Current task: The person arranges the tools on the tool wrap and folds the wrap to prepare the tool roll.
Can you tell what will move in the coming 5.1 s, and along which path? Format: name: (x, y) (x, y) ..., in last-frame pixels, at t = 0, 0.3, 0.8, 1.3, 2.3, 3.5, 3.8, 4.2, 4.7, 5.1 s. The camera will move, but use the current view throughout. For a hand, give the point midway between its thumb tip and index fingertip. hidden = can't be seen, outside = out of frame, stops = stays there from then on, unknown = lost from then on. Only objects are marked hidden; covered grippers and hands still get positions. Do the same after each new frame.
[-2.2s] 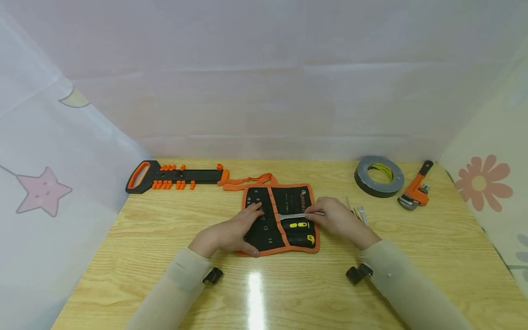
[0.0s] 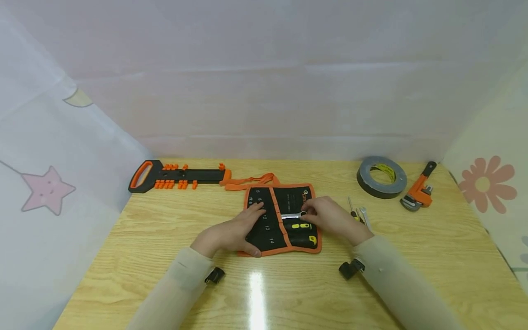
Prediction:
yellow-handled screwdriver: (355, 216) (355, 216) (355, 216) (355, 216) (354, 222) (330, 207) (321, 208) (311, 208) (304, 207) (298, 207)
right hand: (295, 215) (292, 216) (307, 212) (338, 217) (347, 231) (327, 211) (319, 211) (309, 210) (304, 208) (299, 206)

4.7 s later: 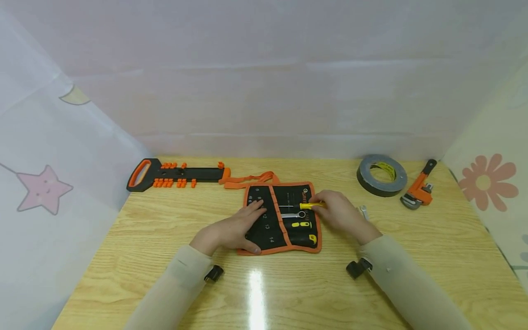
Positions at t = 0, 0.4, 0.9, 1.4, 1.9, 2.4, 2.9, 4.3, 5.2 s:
yellow-handled screwdriver: (304, 206) (298, 206) (292, 206) (289, 205) (288, 205) (287, 205) (282, 205) (288, 206) (288, 206)
right hand: (304, 206) (299, 205) (292, 205) (287, 205) (286, 205) (285, 206) (280, 206) (324, 210) (357, 230)

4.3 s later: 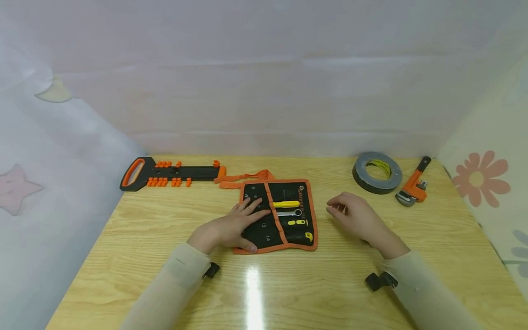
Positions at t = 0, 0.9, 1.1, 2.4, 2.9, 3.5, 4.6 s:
small black screwdriver: hidden (359, 221) (356, 222) (325, 204) (304, 198) (292, 197) (278, 195)
right hand: (320, 208) (353, 228) (353, 231) (323, 211) (303, 205) (290, 198) (275, 195)

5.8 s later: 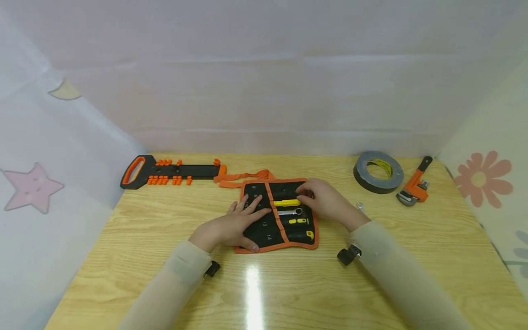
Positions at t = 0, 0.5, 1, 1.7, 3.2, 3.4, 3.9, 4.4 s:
small silver combination wrench: (361, 208) (361, 208) (361, 208) (366, 222) (361, 219) (359, 216) (345, 206) (325, 199)
right hand: (289, 196) (310, 201) (336, 210) (359, 225) (360, 228) (357, 223) (342, 211) (325, 204)

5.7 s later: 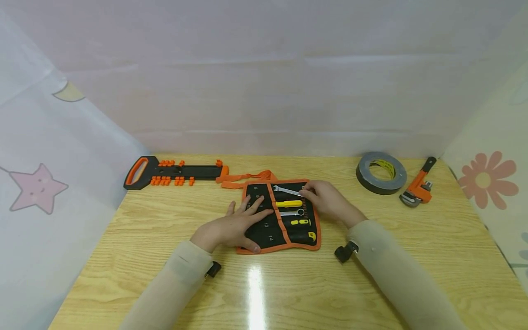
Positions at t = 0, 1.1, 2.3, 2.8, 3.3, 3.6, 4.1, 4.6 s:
small silver combination wrench: (293, 192) (286, 187) (278, 186) stops
right hand: (294, 194) (289, 186) (277, 186) (298, 192) (305, 224) (305, 235) (302, 241) (301, 240)

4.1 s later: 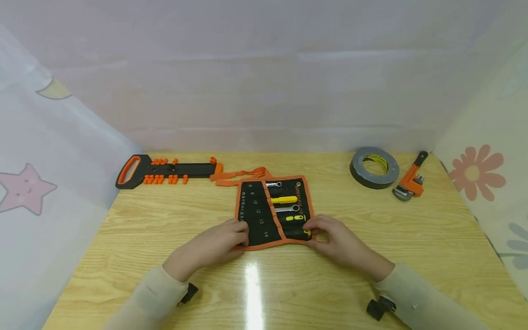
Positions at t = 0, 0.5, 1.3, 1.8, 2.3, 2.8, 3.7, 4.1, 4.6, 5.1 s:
black and orange tool wrap: (275, 212) (275, 210) (274, 205) (274, 204) (274, 202) (274, 201) (274, 200) (276, 201) (275, 198) (273, 196)
left hand: (238, 250) (237, 237) (237, 219) (237, 215) (238, 210) (240, 208) (244, 209) (245, 206) (244, 200) (243, 196)
right hand: (298, 237) (296, 236) (296, 225) (295, 216) (296, 206) (291, 211) (291, 202) (290, 207) (291, 202) (291, 198)

